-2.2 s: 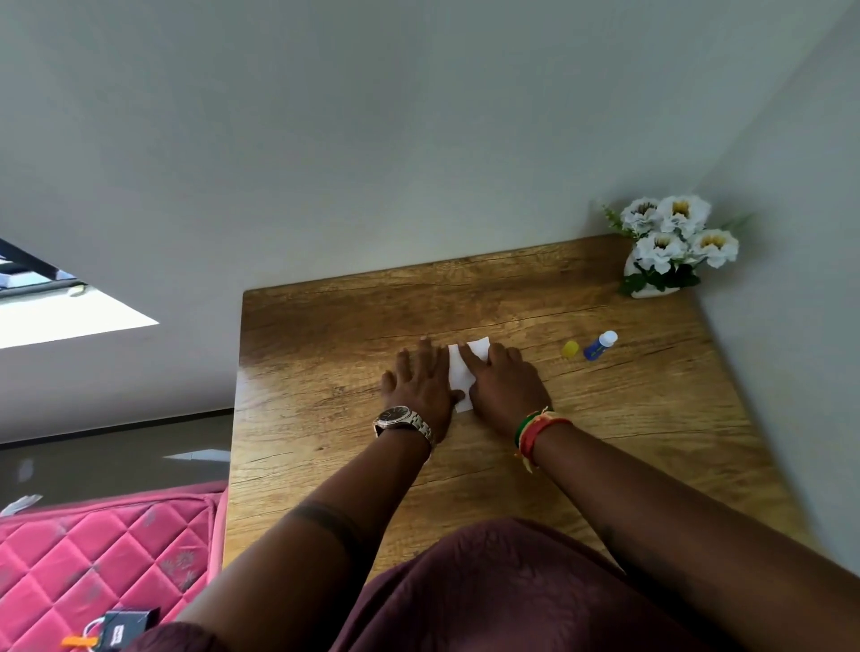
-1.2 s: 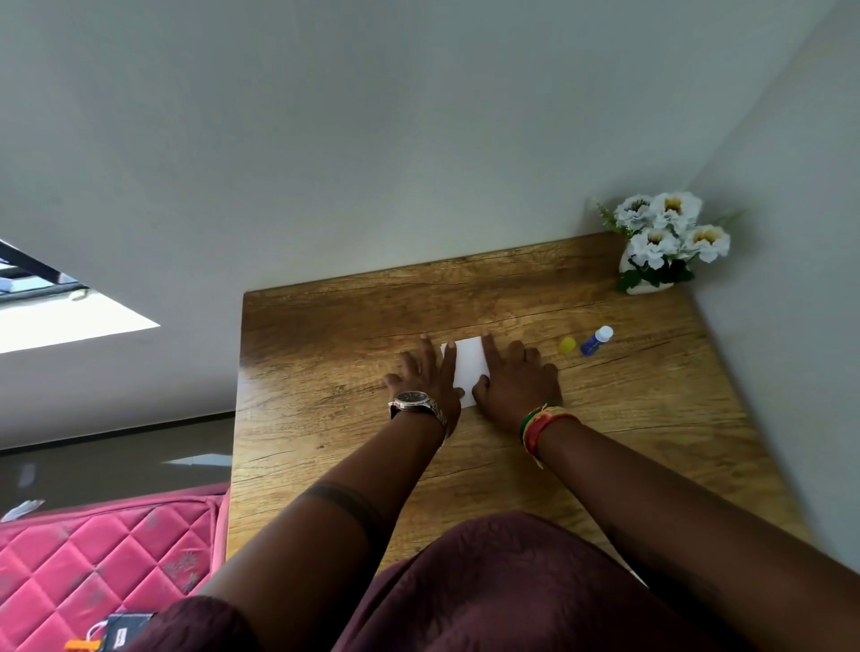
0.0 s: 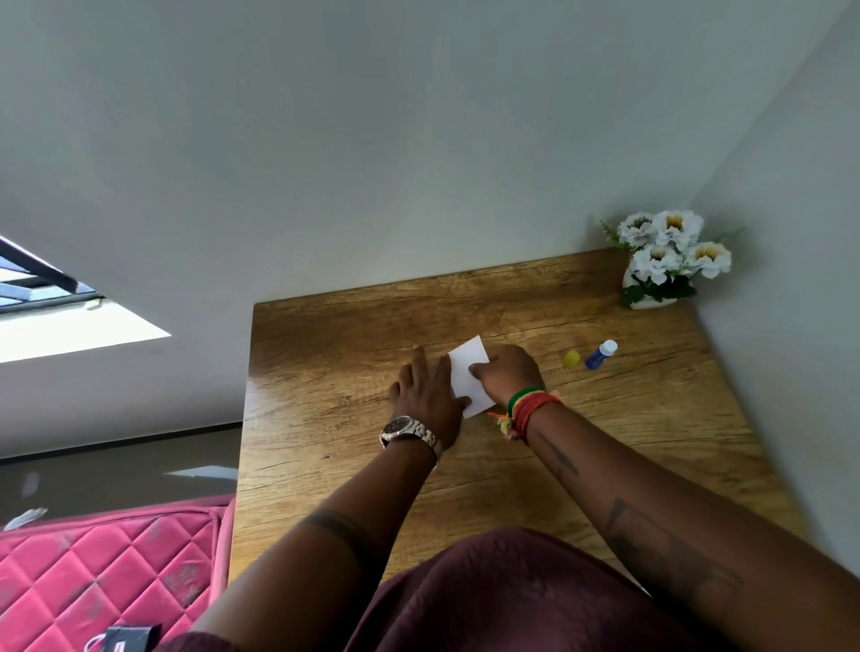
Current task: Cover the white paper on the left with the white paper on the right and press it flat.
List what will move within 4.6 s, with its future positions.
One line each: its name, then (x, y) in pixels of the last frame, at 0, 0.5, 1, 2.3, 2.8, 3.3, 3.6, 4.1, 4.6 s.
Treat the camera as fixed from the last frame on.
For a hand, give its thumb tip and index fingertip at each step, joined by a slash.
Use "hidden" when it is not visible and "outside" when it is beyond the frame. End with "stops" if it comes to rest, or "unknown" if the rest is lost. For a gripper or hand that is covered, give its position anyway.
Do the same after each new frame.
white paper (two glued sheets): (469, 376) (468, 365) (463, 376) (467, 386) (472, 387) (456, 390) (454, 393) (460, 398) (460, 398)
left hand: (464, 395)/(446, 359) (450, 352)/(453, 363) (446, 362)/(438, 352) (458, 403)/(437, 358) (469, 426)/(454, 379) (469, 431)/(448, 379) (466, 434)/(425, 387) (459, 428)/(434, 398) (556, 389)/(553, 386)
right hand: (475, 366)/(479, 368) (470, 351)/(481, 340) (476, 406)/(460, 381) (477, 413)/(488, 360) (485, 424)/(501, 376) (469, 428)/(465, 378) (468, 427)/(469, 379) (490, 425)/(496, 382) (593, 368)/(630, 353)

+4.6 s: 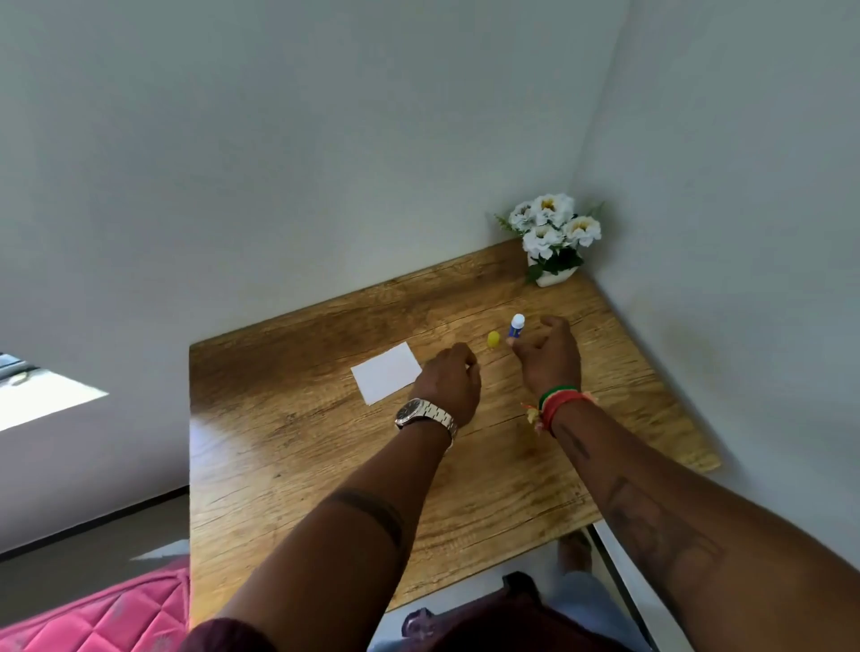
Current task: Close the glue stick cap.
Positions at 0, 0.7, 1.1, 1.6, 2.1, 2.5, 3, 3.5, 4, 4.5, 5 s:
blue glue stick: (516, 328) (454, 280) (401, 264) (383, 254) (381, 249) (383, 242) (386, 243) (382, 247) (387, 254) (403, 284) (418, 323)
yellow glue stick cap: (493, 339) (493, 339) (493, 339) (493, 339) (493, 339) (493, 339) (493, 339) (493, 339) (493, 339) (493, 339) (457, 324)
left hand: (475, 365)/(473, 363) (448, 301)/(451, 285) (407, 275)/(399, 264) (384, 255)/(387, 247) (387, 247)/(376, 244) (388, 241)/(378, 237) (391, 242)/(381, 238) (389, 247)/(379, 242) (393, 254)/(381, 246) (412, 285)/(400, 278) (425, 331)/(419, 321)
right hand: (507, 341)/(537, 322) (448, 283)/(447, 283) (413, 281)/(401, 271) (394, 276)/(388, 272) (375, 278)/(385, 276) (380, 272)/(390, 273) (382, 274)/(392, 273) (384, 271)/(383, 270) (387, 280)/(384, 279) (445, 302)/(438, 292) (467, 339)/(459, 332)

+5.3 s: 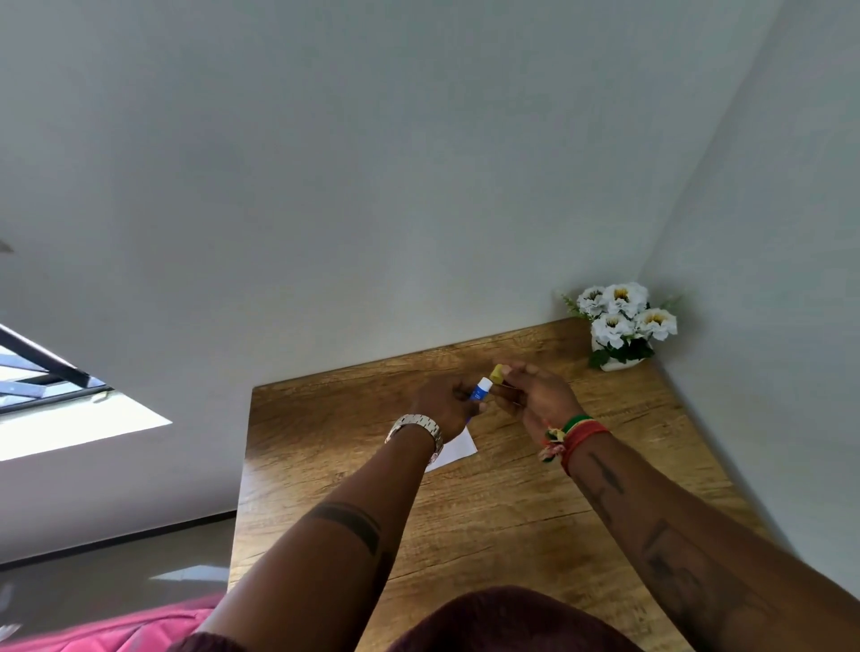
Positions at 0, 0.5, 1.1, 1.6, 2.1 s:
blue glue stick: (478, 395) (478, 391) (483, 391) (485, 391) (526, 383)
yellow glue stick cap: (499, 372) (484, 372) (486, 369) (488, 371) (526, 370)
left hand: (486, 404)/(479, 399) (488, 391)/(484, 387) (492, 386)/(488, 380) (491, 393)/(488, 383) (498, 391)/(503, 378)
right hand: (504, 372)/(497, 365) (491, 374)/(483, 358) (471, 423)/(482, 354) (484, 398)/(474, 377) (523, 384)/(526, 375)

